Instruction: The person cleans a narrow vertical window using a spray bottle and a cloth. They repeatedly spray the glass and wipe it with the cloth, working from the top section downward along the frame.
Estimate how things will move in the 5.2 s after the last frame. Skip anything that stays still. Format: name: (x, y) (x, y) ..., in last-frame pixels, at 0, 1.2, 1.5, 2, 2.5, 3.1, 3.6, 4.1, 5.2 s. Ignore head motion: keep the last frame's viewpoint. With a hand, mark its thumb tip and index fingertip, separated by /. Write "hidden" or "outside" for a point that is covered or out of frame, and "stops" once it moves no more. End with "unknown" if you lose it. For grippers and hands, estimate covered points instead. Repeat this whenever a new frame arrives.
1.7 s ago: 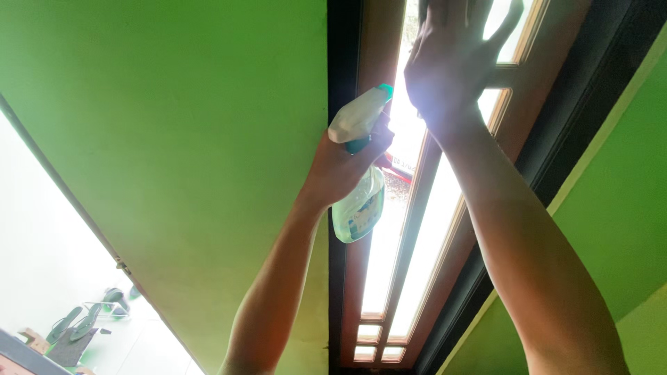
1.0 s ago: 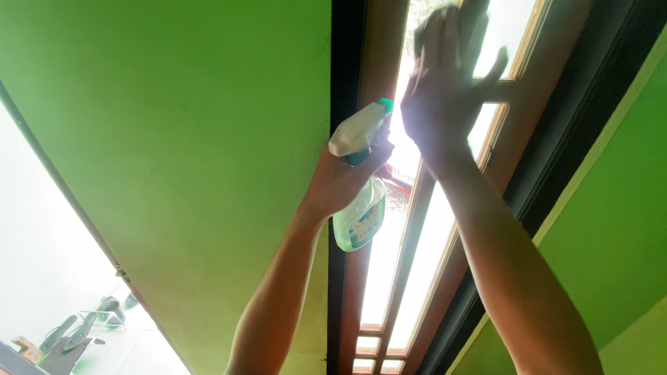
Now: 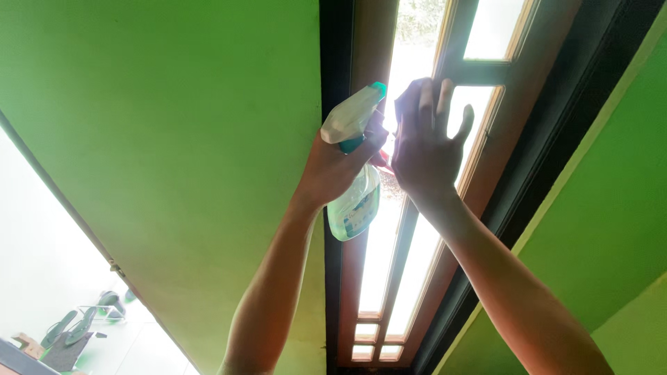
dark cleaning cloth: (409, 100) (417, 37) (419, 4) (408, 94) (402, 2) (405, 2) outside (415, 83) outside
right hand: (407, 116)/(424, 83) (424, 62)/(436, 24) (429, 22)/outside (410, 115)/(420, 75) (409, 13)/outside (421, 20)/outside (433, 14)/outside (416, 103)/(427, 64) (437, 19)/outside

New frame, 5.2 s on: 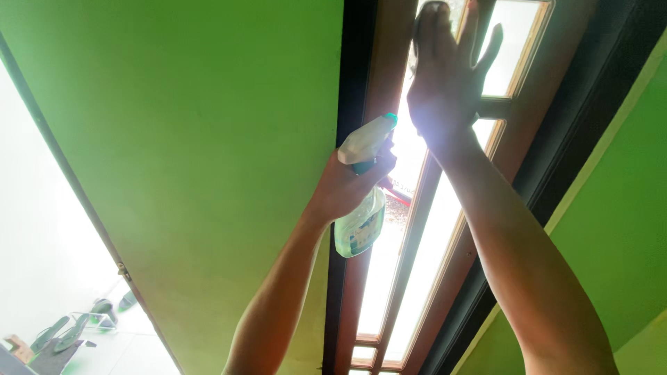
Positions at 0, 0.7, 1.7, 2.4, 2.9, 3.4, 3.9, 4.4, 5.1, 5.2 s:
dark cleaning cloth: (422, 33) (414, 55) (421, 89) (422, 69) (412, 127) (411, 118) (462, 107) (469, 111) (413, 95) (406, 111)
right hand: (438, 73)/(435, 18) (430, 80)/(426, 39) (420, 115)/(433, 83) (432, 87)/(439, 45) (423, 145)/(428, 109) (420, 142)/(426, 104) (425, 73)/(429, 27) (425, 75)/(421, 35) (414, 116)/(427, 81) (412, 129)/(422, 98)

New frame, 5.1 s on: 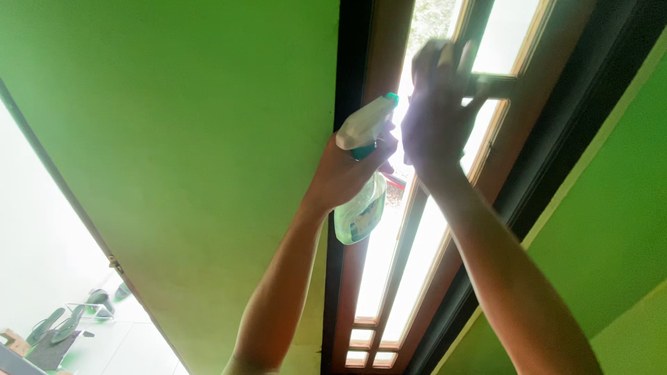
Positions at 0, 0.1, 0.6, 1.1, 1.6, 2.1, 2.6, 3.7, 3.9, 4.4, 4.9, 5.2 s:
dark cleaning cloth: (421, 68) (413, 85) (418, 86) (430, 64) (420, 57) (410, 69) (413, 83) (408, 161) (413, 140) (412, 135) (423, 87) (421, 75)
right hand: (420, 90)/(436, 52) (418, 104)/(430, 71) (416, 104)/(435, 63) (431, 94)/(444, 56) (427, 96)/(428, 45) (423, 102)/(421, 56) (434, 64)/(436, 11) (404, 172)/(421, 137) (421, 130)/(437, 96) (421, 124)/(436, 91) (433, 69)/(453, 37) (434, 61)/(452, 30)

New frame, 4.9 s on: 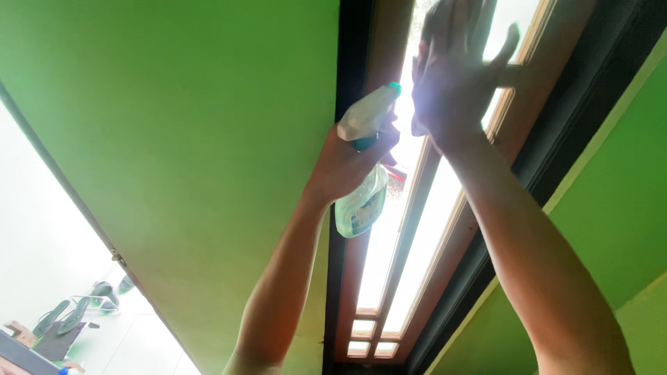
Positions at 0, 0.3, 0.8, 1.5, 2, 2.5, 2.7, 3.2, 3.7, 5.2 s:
dark cleaning cloth: (422, 68) (420, 54) (423, 37) (417, 41) (408, 117) (397, 165) (413, 103) (420, 69) (421, 74) (419, 49)
right hand: (433, 47)/(454, 10) (434, 38)/(452, 2) (431, 26)/outside (429, 39)/outside (409, 137)/(408, 105) (395, 176)/(398, 145) (408, 120)/(425, 85) (430, 55)/(448, 12) (429, 75)/(450, 38) (425, 55)/outside

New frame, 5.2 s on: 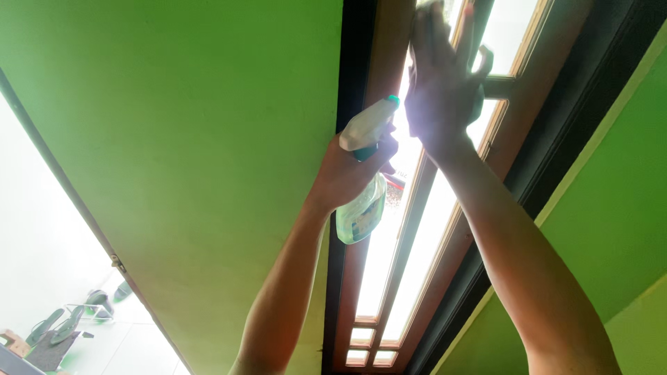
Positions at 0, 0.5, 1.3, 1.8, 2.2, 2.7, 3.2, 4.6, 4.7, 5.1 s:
dark cleaning cloth: (417, 65) (482, 70) (412, 85) (408, 68) (427, 65) (417, 71) (406, 120) (416, 88) (405, 91) (419, 59)
right hand: (422, 70)/(424, 20) (437, 32)/outside (404, 90)/(422, 53) (403, 88)/(413, 51) (432, 57)/(452, 27) (420, 74)/(440, 35) (405, 124)/(421, 92) (415, 85)/(426, 52) (403, 115)/(408, 78) (419, 47)/outside

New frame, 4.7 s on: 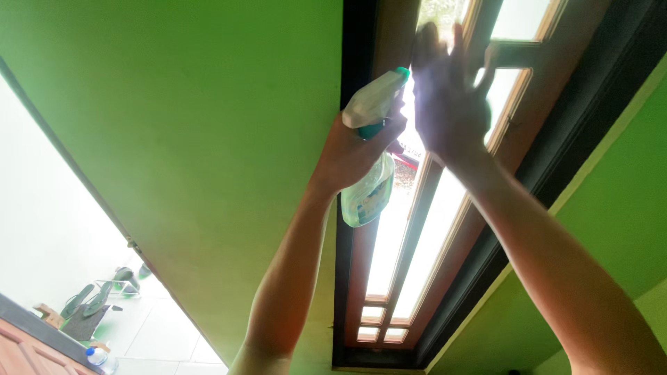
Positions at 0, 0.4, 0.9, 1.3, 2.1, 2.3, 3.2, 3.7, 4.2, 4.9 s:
dark cleaning cloth: (424, 52) (443, 11) (507, 33) (452, 3) (427, 51) (440, 107) (413, 131) (431, 32) outside (451, 5)
right hand: (421, 81)/(429, 36) outside outside (461, 10)/outside (429, 80)/(433, 38) (449, 46)/(465, 17) (421, 144)/(415, 111) (422, 56)/(435, 8) outside outside

